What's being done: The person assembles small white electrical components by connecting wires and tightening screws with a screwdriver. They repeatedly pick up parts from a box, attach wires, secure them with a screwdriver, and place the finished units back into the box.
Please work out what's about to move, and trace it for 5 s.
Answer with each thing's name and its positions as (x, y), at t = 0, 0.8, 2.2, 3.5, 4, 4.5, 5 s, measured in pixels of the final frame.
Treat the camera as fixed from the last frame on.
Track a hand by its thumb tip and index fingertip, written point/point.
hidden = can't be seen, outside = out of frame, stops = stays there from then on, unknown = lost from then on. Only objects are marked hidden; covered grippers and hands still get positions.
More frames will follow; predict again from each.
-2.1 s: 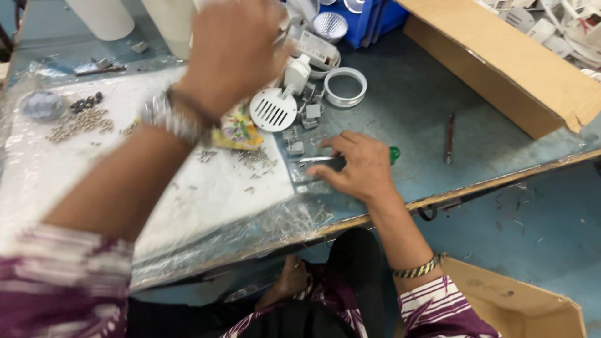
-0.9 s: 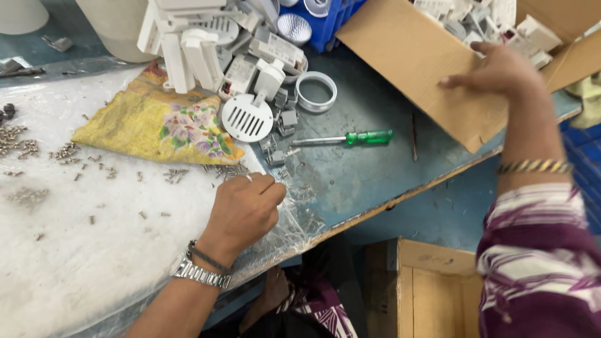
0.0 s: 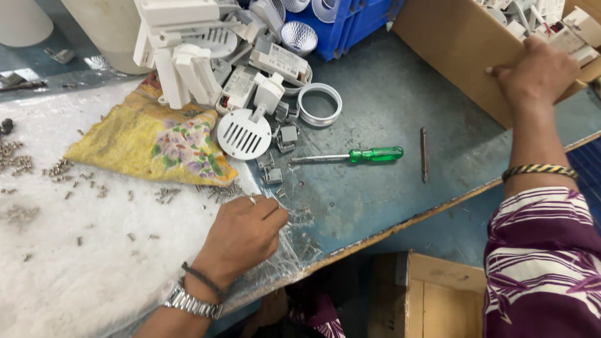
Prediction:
cardboard box of white parts: (512, 47) (520, 58) (529, 92) stops
white lamp bracket with slotted disc: hidden hidden (572, 15) (300, 218) (282, 195) (272, 170) (250, 172)
white labelled driver module: hidden hidden hidden hidden (399, 70) (367, 92) (335, 209)
plain white driver module: hidden hidden hidden hidden hidden (344, 126) (325, 133)
left hand: (273, 227)/(275, 225) (283, 227)/(288, 227) (288, 217)/(301, 202) (299, 206)/(292, 200) (267, 173)/(262, 170) (257, 157)/(251, 155) (229, 162)/(224, 161)
right hand: (491, 70)/(524, 54) (473, 97)/(502, 86) (586, 47)/(587, 45) (572, 67)/outside (407, 85)/(436, 55) (378, 101)/(393, 80) (354, 194)/(354, 173)

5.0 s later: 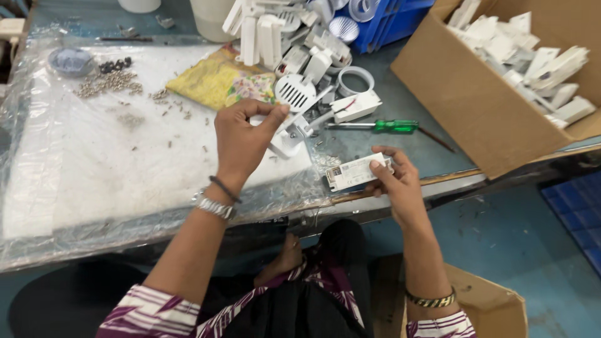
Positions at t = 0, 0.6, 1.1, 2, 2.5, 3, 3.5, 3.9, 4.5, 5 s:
green-handled screwdriver: (375, 126) (375, 126) (375, 126) (375, 126) (375, 126) (375, 126) (375, 126) (368, 127) (433, 119) (373, 122)
white lamp bracket with slotted disc: (296, 124) (274, 190) (275, 189) (272, 163) (272, 161) (275, 159) (277, 155) (276, 155) (284, 159) (294, 158)
left hand: (282, 112)/(277, 114) (264, 164)/(251, 186) (269, 157)/(237, 178) (313, 179)/(313, 167) (316, 179)/(312, 177) (319, 178)/(317, 172) (318, 181)/(315, 175) (317, 181)/(312, 175) (319, 198)/(316, 194) (321, 197)/(328, 182)
right hand: (374, 164)/(375, 149) (354, 173)/(361, 152) (326, 185)/(328, 177) (329, 176)/(329, 169) (331, 176)/(333, 167) (337, 175)/(348, 168) (388, 139)/(388, 117) (393, 142)/(394, 125) (479, 127)/(504, 109) (400, 142)/(457, 98)

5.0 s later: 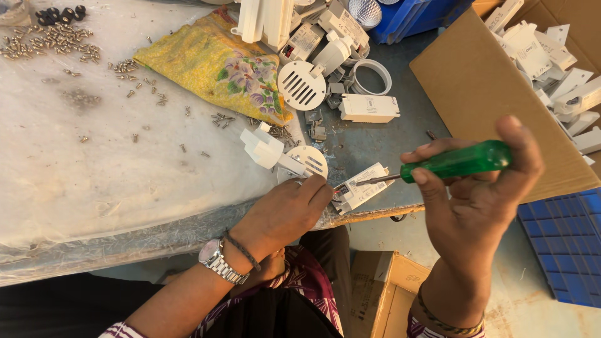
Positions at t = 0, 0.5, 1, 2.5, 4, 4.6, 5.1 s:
green-handled screwdriver: (418, 172) (406, 181) (400, 185) (441, 182) (422, 193) (423, 193) (421, 185)
white lamp bracket with slotted disc: (287, 161) (291, 159) (290, 159) (292, 161) (296, 160) (300, 166) (295, 171)
left hand: (314, 207)/(324, 193) (321, 209)/(328, 194) (321, 207)/(329, 192) (333, 205)/(335, 196) (333, 204)/(332, 200) (335, 210)/(335, 203) (336, 217)/(337, 205)
right hand: (419, 167)/(505, 136) (410, 178)/(492, 138) (403, 187)/(477, 141) (438, 177)/(519, 153) (428, 202)/(515, 183) (437, 205)/(510, 175) (428, 204)/(466, 171)

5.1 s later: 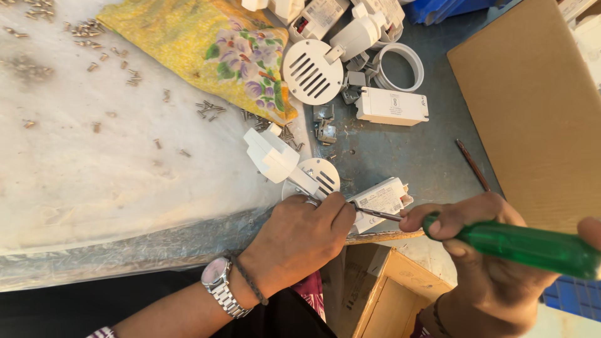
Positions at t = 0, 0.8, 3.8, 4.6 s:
green-handled screwdriver: (446, 228) (479, 235) (433, 142) (433, 142)
white lamp bracket with slotted disc: (295, 172) (297, 162) (308, 145) (304, 157)
left hand: (336, 230)/(338, 217) (331, 220)/(334, 210) (358, 239)/(380, 221) (346, 224)/(343, 209)
right hand: (447, 239)/(510, 221) (488, 240)/outside (412, 144)/(423, 127) (374, 159)/(387, 141)

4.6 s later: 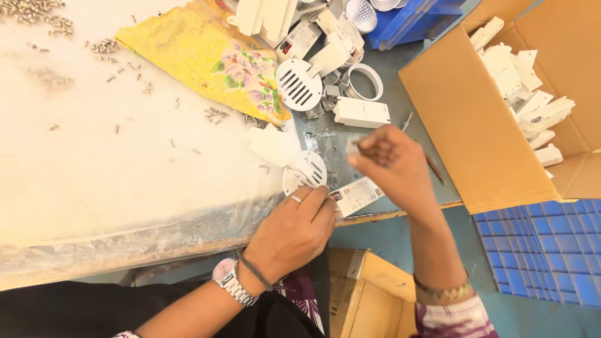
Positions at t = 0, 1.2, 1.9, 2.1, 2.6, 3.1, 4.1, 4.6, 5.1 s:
green-handled screwdriver: (396, 139) (396, 139) (396, 139) (396, 139) (396, 139) (396, 139) (391, 151) (394, 168) (377, 148)
white lamp bracket with slotted disc: (291, 161) (292, 144) (292, 150) (293, 149) (296, 151) (300, 169) (286, 151) stops
small grey terminal cover: (354, 147) (356, 189) (351, 179) (337, 177) (338, 181) (335, 188) (331, 183) stops
left hand: (331, 218)/(328, 205) (314, 191)/(312, 189) (309, 198)/(305, 189) (310, 198)/(308, 189) (315, 202)/(314, 190) (312, 222)/(316, 196) (303, 204)/(312, 179) (306, 200)/(309, 185) (304, 202)/(308, 189)
right hand: (350, 161)/(360, 145) (350, 193)/(354, 179) (351, 181)/(357, 167) (344, 186)/(347, 173) (347, 188)/(346, 172) (345, 198)/(342, 186) (385, 135)/(412, 115) (431, 139)/(393, 162) (378, 119)/(361, 151)

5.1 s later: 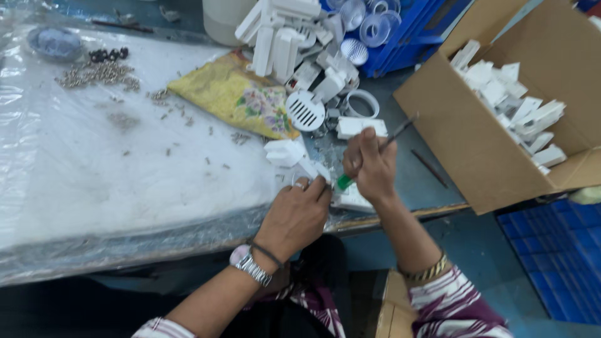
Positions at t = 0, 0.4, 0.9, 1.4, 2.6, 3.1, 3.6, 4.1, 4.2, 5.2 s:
green-handled screwdriver: (376, 153) (395, 165) (409, 131) (413, 156) (414, 161) stops
left hand: (319, 210)/(321, 198) (321, 205)/(321, 194) (319, 208)/(321, 191) (334, 213)/(341, 189) (296, 9)/outside (312, 190)/(305, 180) (301, 254)/(294, 248) (295, 132)/(302, 127) (309, 157)/(327, 153) (296, 204)/(313, 190)
right hand: (375, 130)/(365, 160) (399, 142)/(383, 165) (390, 119)/(391, 138) (395, 152)/(402, 145) (370, 158)/(375, 152) (371, 158)/(376, 153) (387, 157)/(390, 155) (388, 160)/(394, 146) (388, 165)/(396, 148) unknown

